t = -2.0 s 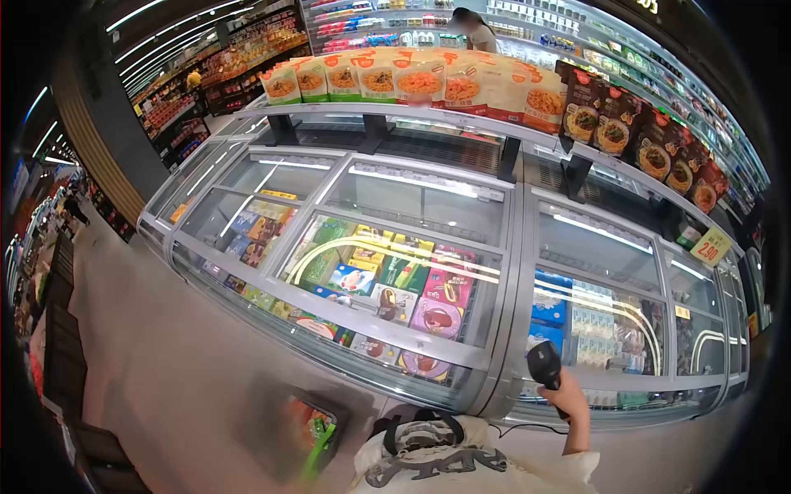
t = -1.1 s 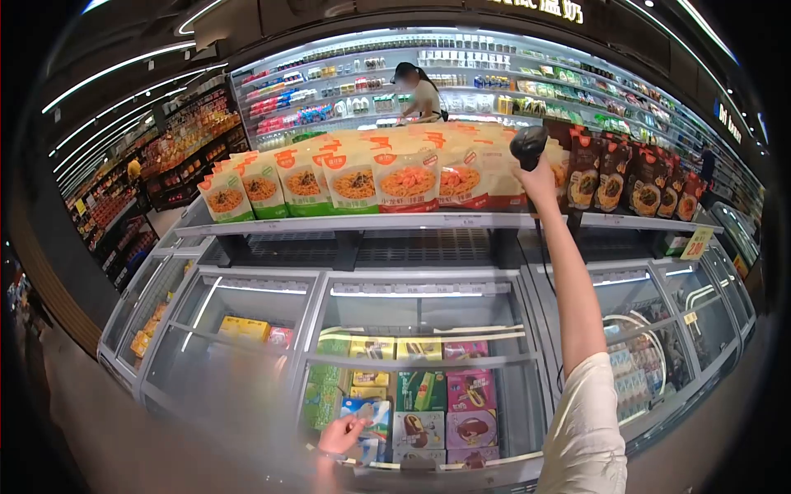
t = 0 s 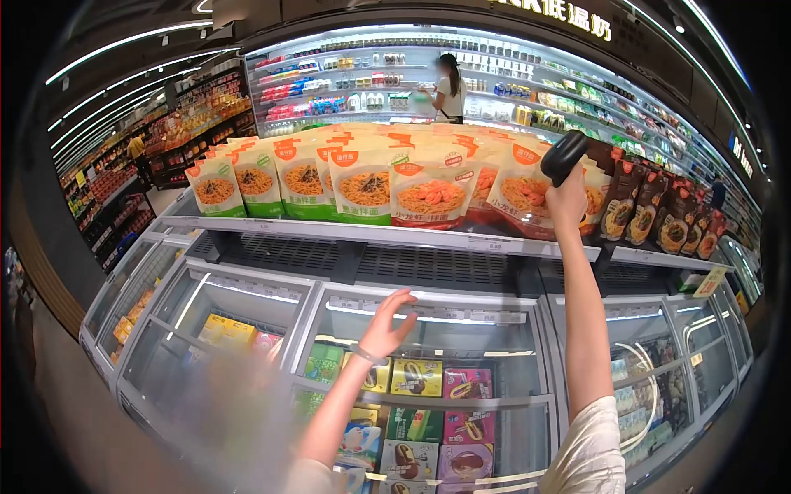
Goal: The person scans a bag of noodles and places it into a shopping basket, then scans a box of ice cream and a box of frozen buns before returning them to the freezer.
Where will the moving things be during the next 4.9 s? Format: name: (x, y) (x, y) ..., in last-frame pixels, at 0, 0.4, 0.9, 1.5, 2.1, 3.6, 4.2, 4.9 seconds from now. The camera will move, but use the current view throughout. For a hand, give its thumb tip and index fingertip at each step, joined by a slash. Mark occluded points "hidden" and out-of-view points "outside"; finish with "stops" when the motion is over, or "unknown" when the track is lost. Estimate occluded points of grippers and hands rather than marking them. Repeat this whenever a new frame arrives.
black handheld barcode scanner: (564, 161) (607, 230) (614, 443) outside outside (513, 369) (394, 217) (440, 233)
red and cream noodle bag: (525, 190) (544, 282) (491, 446) outside outside (388, 464) hidden hidden
red and cream noodle bag: (431, 191) (431, 191) (431, 191) (431, 191) (431, 191) (431, 191) (431, 191) (449, 190)
left hand: (414, 322)/(411, 305) (495, 364)/(465, 312) (481, 488)/(475, 461) outside outside outside/(390, 476) unknown
right hand: (559, 183)/(572, 163) (604, 264)/(621, 224) (579, 470)/(591, 450) outside outside (491, 402)/(495, 382) (407, 238)/(405, 215) (445, 263)/(441, 231)

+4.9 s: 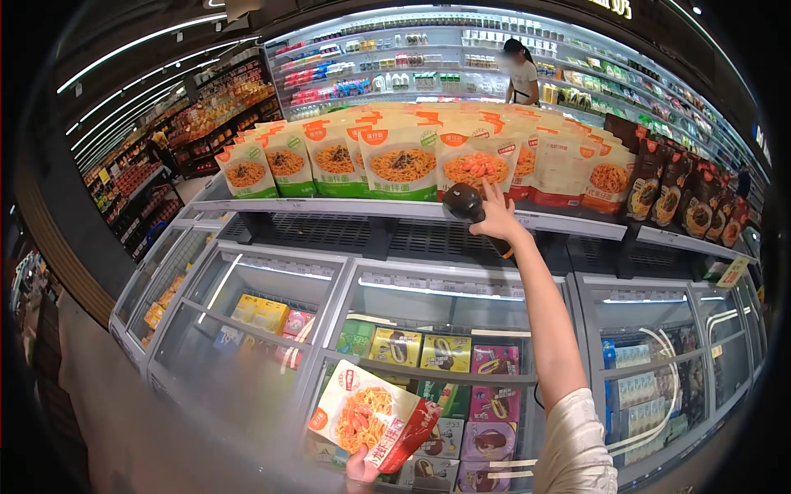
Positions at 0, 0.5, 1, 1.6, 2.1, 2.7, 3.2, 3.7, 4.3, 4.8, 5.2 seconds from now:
black handheld barcode scanner: (470, 207) (534, 156) (511, 159) (561, 280) outside outside outside outside (525, 489) (471, 449) (477, 457)
red and cream noodle bag: hidden (368, 427) (387, 425) (440, 450) (440, 450) (440, 450) (440, 450) (440, 450) (440, 450) (431, 449) (425, 473)
red and cream noodle bag: (477, 165) (475, 165) (471, 172) (479, 317) outside outside outside (433, 483) (470, 487) (436, 438) (436, 462)
right hand: (475, 236)/(471, 205) (517, 170)/(521, 164) (502, 175)/(505, 171) (541, 305)/(547, 272) outside outside outside outside outside/(512, 493) (464, 461)/(467, 446) (468, 469)/(471, 457)

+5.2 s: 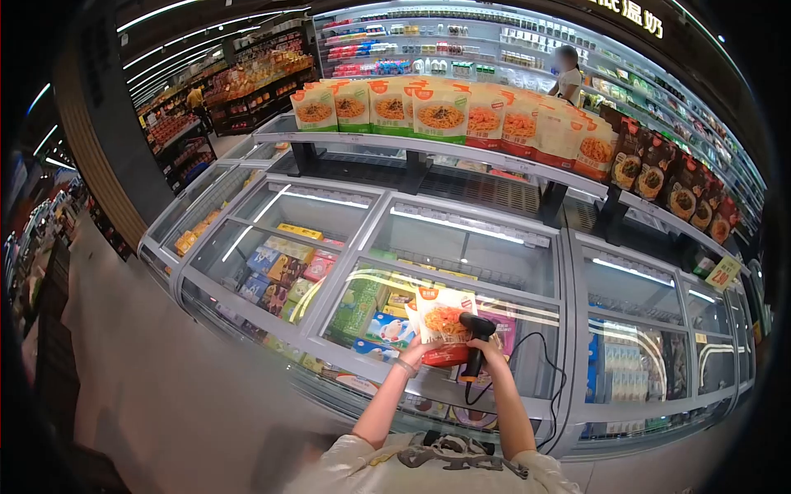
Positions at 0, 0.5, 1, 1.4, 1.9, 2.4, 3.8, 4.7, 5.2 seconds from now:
black handheld barcode scanner: (477, 333) (497, 375) (457, 490) outside outside outside outside (229, 455) (208, 432)
red and cream noodle bag: (436, 329) (424, 387) outside outside outside outside hidden hidden hidden
red and cream noodle bag: (445, 322) (435, 370) outside outside outside outside (260, 422) stops
black shopping basket with green handle: (317, 460) (317, 460) (317, 460) (317, 460) (317, 460) (317, 460) (298, 466) (249, 428) (237, 414)
left hand: (441, 341)/(442, 328) (423, 406)/(416, 387) outside outside outside outside outside (235, 480)/(229, 477) (213, 459)/(210, 459)
right hand: (469, 343)/(472, 336) (487, 401)/(485, 378) outside outside outside outside outside (238, 472)/(233, 455) (213, 448)/(215, 434)

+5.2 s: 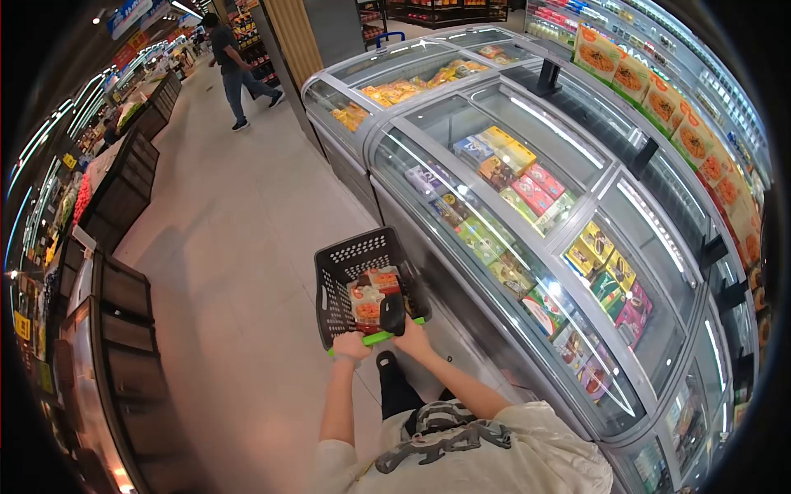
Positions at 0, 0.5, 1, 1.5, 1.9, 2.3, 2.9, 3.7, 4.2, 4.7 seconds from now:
black handheld barcode scanner: (393, 314) (380, 264) (369, 233) (451, 210) (492, 202) (492, 160) (495, 150) (535, 131) (540, 122) (547, 139)
black shopping basket with green handle: (368, 289) (349, 266) (339, 249) (331, 229) (339, 212) (339, 212) (339, 212) hidden hidden hidden
sliding glass freezer lid: (492, 177) (492, 177) (492, 177) (492, 177) (492, 177) (491, 169) (491, 166) (528, 140) (530, 129) (532, 124)
left hand: (371, 346)/(363, 344) (359, 302)/(352, 299) (350, 271)/(342, 269) (335, 232)/(329, 232) (331, 216)/(322, 218) (428, 151)/(429, 146) (470, 163)/(480, 150) (513, 140)/(520, 128) (524, 132)/(530, 120) (491, 133)/(495, 136)
right hand: (392, 336)/(400, 319) (380, 285)/(389, 270) (364, 250)/(374, 237) (443, 224)/(445, 222) (483, 214)/(490, 213) (479, 165)/(486, 162) (490, 153)/(492, 150) (532, 131)/(531, 130) (537, 124)/(538, 122) (546, 138)/(551, 135)

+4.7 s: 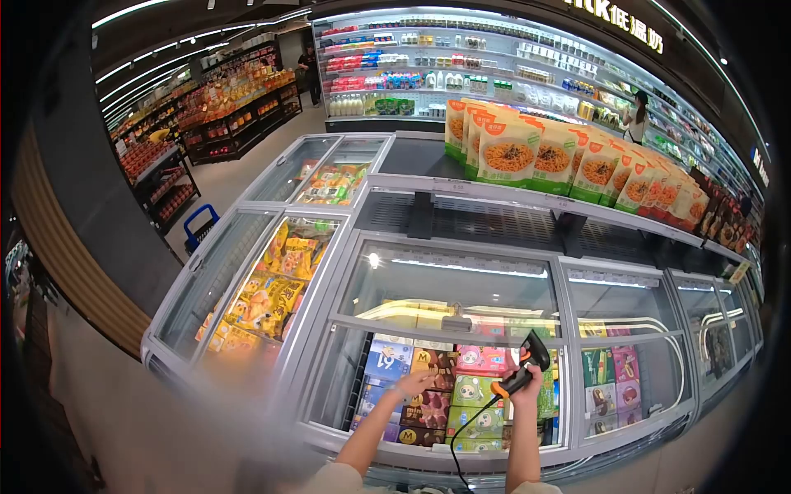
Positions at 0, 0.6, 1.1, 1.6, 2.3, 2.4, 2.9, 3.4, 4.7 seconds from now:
black handheld barcode scanner: (529, 362) hidden hidden outside (604, 389) (598, 382) (584, 374) (577, 375) (524, 469)
yellow ice cream box: (434, 317) (434, 317) (434, 317) (434, 317) (434, 317) (436, 323) (438, 328) (441, 324) (354, 383)

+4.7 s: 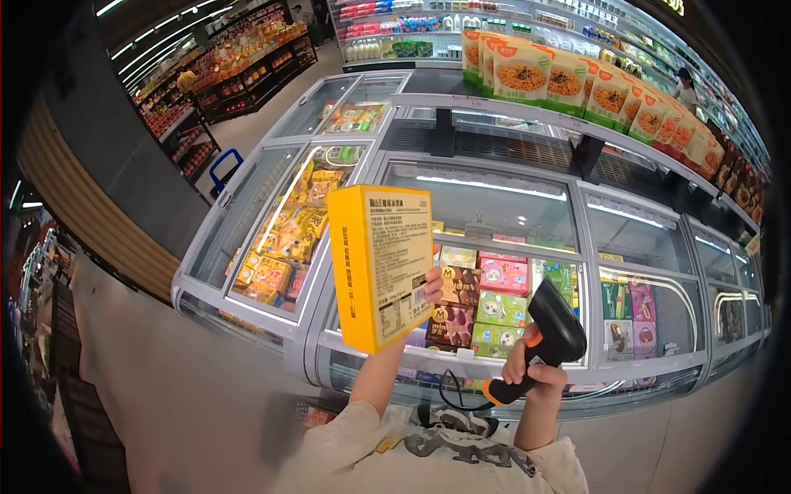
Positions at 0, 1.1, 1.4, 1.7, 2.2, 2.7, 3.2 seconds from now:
black handheld barcode scanner: (550, 333) (488, 384) (492, 382) (502, 380) (514, 377) (478, 374) (479, 371)
yellow ice cream box: (383, 266) (393, 266) (399, 264) (405, 263) (384, 288) (389, 304) (393, 298)
left hand: (392, 257)/(436, 247) (427, 265)/(450, 250) (428, 264)/(447, 246) (418, 268)/(446, 256) (409, 281)/(432, 273) (412, 294)/(443, 289) (409, 294)/(442, 286)
right hand: (534, 371)/(527, 333) (471, 425)/(465, 394) (474, 424)/(469, 394) (484, 418)/(480, 385) (497, 415)/(489, 379) (468, 413)/(460, 386) (471, 410)/(464, 385)

